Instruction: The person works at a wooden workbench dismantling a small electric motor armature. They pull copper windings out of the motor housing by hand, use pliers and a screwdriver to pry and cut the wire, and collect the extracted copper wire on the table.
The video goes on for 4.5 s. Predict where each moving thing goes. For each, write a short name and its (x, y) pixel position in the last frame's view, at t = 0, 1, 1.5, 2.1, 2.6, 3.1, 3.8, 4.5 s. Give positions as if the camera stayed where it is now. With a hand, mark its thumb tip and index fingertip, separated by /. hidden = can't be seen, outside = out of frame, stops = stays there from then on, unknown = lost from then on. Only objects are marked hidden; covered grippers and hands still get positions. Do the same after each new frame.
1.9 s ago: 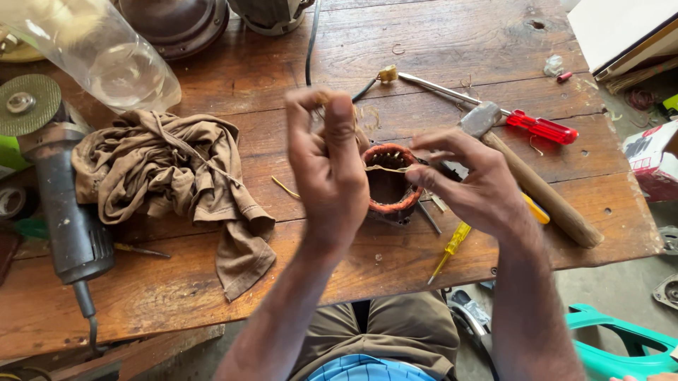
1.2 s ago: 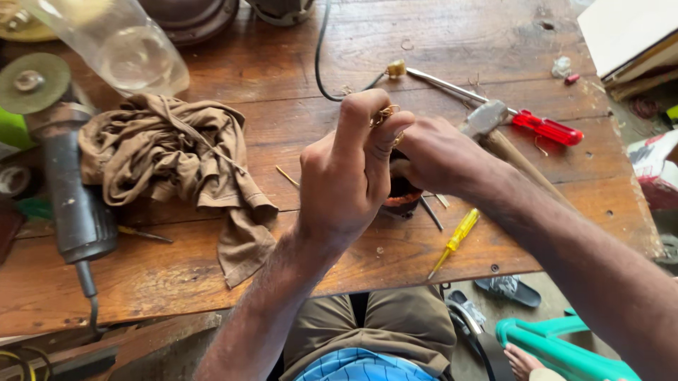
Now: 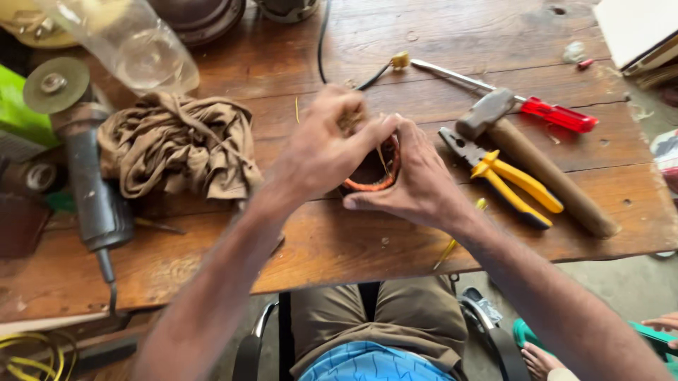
tangled bundle of copper wire: (351, 121) (351, 149) (338, 139) (345, 144) (348, 152) (348, 154) (348, 146) (348, 148)
left hand: (389, 124)/(361, 138) (368, 115)/(375, 133) (359, 108)/(354, 149) (376, 118)/(360, 145) (377, 127)/(362, 155) (377, 127)/(361, 157) (379, 124)/(359, 151) (377, 125)/(366, 148)
right hand: (353, 203)/(377, 116) (375, 164)/(361, 141) (415, 141)/(441, 84) (400, 187)/(390, 166) (394, 195)/(399, 182) (392, 192)/(398, 183) (404, 188)/(409, 173) (489, 193)/(506, 173)

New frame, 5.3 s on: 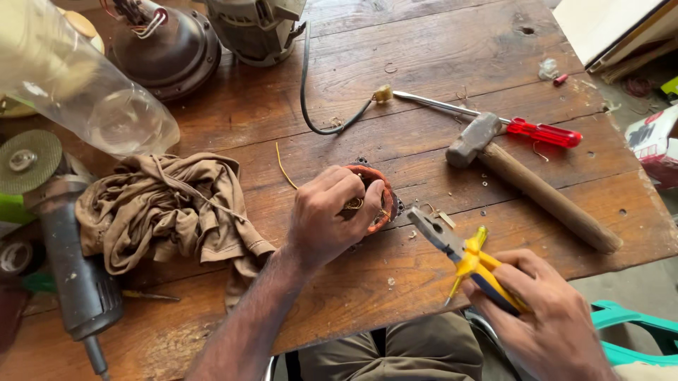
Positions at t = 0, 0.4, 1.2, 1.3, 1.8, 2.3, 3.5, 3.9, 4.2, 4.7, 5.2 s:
motor stator with orange windings: (369, 200) (370, 200) (375, 197) (374, 197) (358, 194) (350, 198) (346, 201) (348, 197) (347, 197) (345, 196) (338, 196)
tangled bundle of copper wire: (353, 205) (370, 208) (369, 203) (367, 201) (357, 191) (348, 182) (340, 204) (341, 201) (340, 195) hidden hidden
yellow-handled pliers: (470, 260) (474, 243) (464, 233) (460, 236) (458, 244) (445, 228) (421, 250) (400, 257) (427, 240) (446, 229) (413, 242)
left hand: (378, 185)/(362, 198) (367, 214)/(373, 200) (386, 235)/(370, 213) (382, 238)/(361, 218) (381, 219)/(362, 207) (358, 200)/(348, 192) (353, 203)/(349, 196) (350, 203)/(349, 193) (349, 202)/(346, 191) (372, 217)/(341, 173) (351, 230)/(350, 175)
right hand: (471, 295)/(473, 275) (475, 273)/(483, 252) (466, 266)/(476, 241) (463, 267)/(472, 240) (461, 277)/(466, 252) (454, 264)/(457, 239) (417, 282)/(423, 289) (421, 275)/(410, 291) (448, 259)/(427, 267) (452, 273)/(454, 236) (438, 287)/(427, 247)

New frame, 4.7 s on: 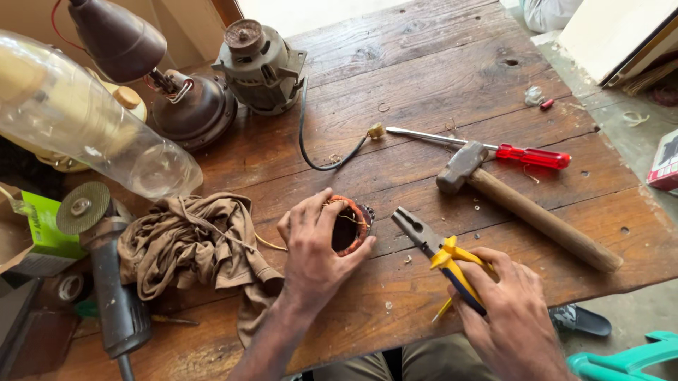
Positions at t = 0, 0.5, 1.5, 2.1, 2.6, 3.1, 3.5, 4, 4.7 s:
yellow-handled pliers: (445, 254) (408, 268) (407, 278) (419, 245) (406, 282) (479, 251) (501, 232) (481, 238) (440, 250)
small yellow screwdriver: (448, 304) (448, 304) (448, 304) (448, 304) (448, 304) (448, 304) (448, 304) (411, 224) (352, 267)
left hand: (374, 245)/(343, 205) (354, 258)/(350, 206) (358, 252)/(348, 209) (356, 249)/(347, 209) (352, 254)/(345, 208) (362, 242)/(347, 205) (363, 243)/(347, 204) (360, 240)/(340, 206) (375, 241)/(342, 208)
right hand: (454, 298)/(454, 261) (442, 312)/(426, 272) (417, 309)/(426, 302) (447, 266)/(450, 248) (417, 316)/(418, 305) (480, 284)/(497, 261) (496, 251)/(520, 233) (443, 219)/(457, 199) (398, 253)/(421, 243)

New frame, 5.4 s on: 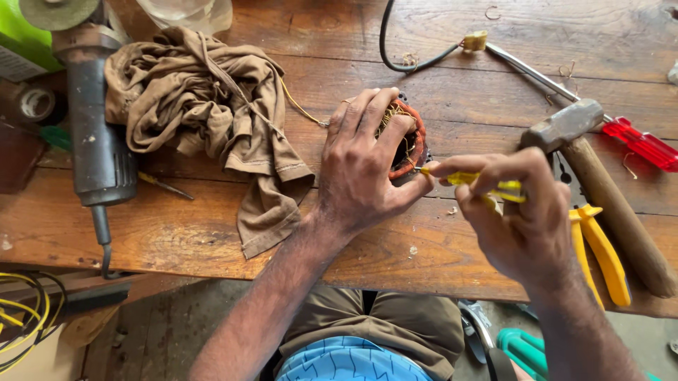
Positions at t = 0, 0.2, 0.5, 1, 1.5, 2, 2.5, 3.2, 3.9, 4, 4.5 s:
motor stator with orange windings: (400, 140) (400, 139) (402, 139) (404, 140) (409, 142) (403, 143) (402, 145) (388, 137) stops
tangled bundle of copper wire: (390, 120) (391, 119) (393, 121) (396, 120) (399, 117) (404, 113) (409, 109) (397, 117) (390, 127) (389, 129) (384, 136)
small yellow screwdriver: (469, 181) (476, 170) (474, 187) (432, 176) (425, 166) (450, 172) (485, 178) (548, 188) (533, 188) (526, 187) (530, 197)
left hand: (434, 172)/(405, 122) (431, 167)/(405, 120) (429, 171)/(406, 118) (443, 176)/(410, 114) (444, 171)/(416, 113) (440, 171)/(414, 112) (436, 165)/(408, 117) (411, 159)/(389, 145) (402, 140)/(381, 140) (400, 140)/(380, 140) (400, 131)/(377, 135)
right hand: (466, 174)/(485, 170) (470, 166)/(494, 160) (464, 191)/(461, 168) (440, 195)/(427, 169) (457, 195)/(435, 178) (447, 188)/(438, 181) (438, 178)/(447, 175) (458, 176)/(467, 153) (468, 181)/(484, 159) (473, 178)/(488, 158) (476, 173)/(491, 156)

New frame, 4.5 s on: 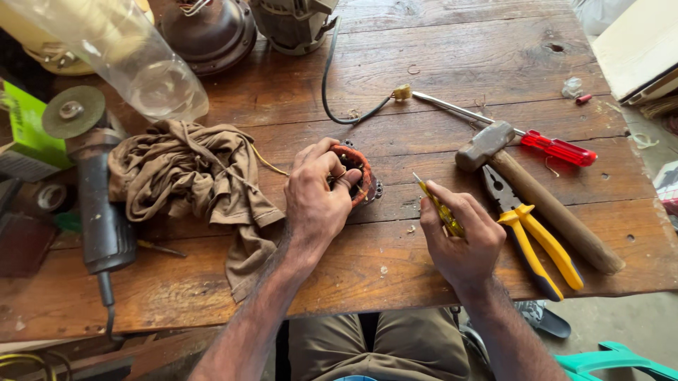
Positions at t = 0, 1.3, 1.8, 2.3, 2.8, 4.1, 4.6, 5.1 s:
motor stator with orange windings: (351, 177) (338, 180) (338, 180) (345, 178) (345, 181) (349, 180) (345, 182) (330, 183)
tangled bundle of copper wire: (335, 180) hidden (338, 221) stops
yellow-handled pliers: (519, 219) (519, 219) (519, 219) (519, 219) (519, 219) (519, 219) (519, 219) (540, 227)
small yellow screwdriver: (440, 207) (404, 223) (400, 220) (406, 217) (404, 223) (403, 227) (447, 237) (429, 221)
left hand: (358, 174)/(339, 180) (323, 204)/(303, 179) (187, 190)/(173, 181) (386, 215)/(364, 163) (379, 209)/(357, 161) (384, 218)/(365, 163) (372, 207)/(364, 188) (356, 208)/(353, 201)
right hand: (423, 198)/(430, 181) (390, 223)/(386, 202) (388, 222)/(386, 202) (394, 221)/(392, 198) (392, 225)/(386, 204) (394, 226)/(395, 216) (438, 240)/(443, 222) (500, 245)/(523, 232)

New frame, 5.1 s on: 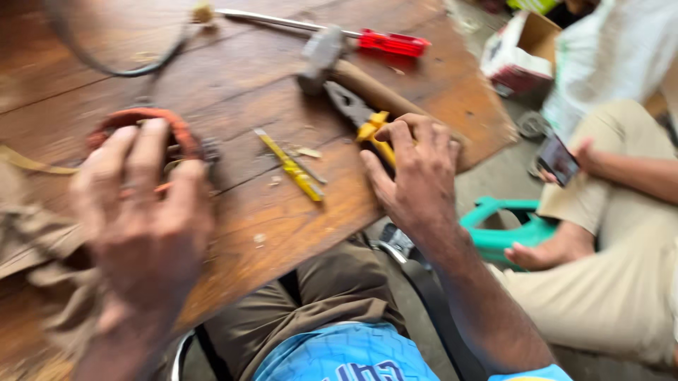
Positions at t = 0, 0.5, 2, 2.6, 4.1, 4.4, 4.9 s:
motor stator with orange windings: (145, 157) (151, 158) (176, 140) (140, 91) (179, 135) (183, 135) (162, 110)
yellow-handled pliers: (374, 128) (377, 129) (273, 200) (220, 154) (269, 193) (264, 198) (249, 169)
left hand: (196, 176)/(187, 168) (205, 189)/(121, 123) (226, 176)/(124, 91) (167, 132)/(146, 66) (215, 169)/(165, 83) (219, 169)/(169, 82) (178, 150)/(156, 67)
right hand: (364, 158)/(380, 137) (382, 166)/(396, 153) (299, 218)/(305, 233) (240, 198)/(260, 198) (305, 199)/(294, 222) (287, 222)/(296, 227) (264, 210)/(285, 211)

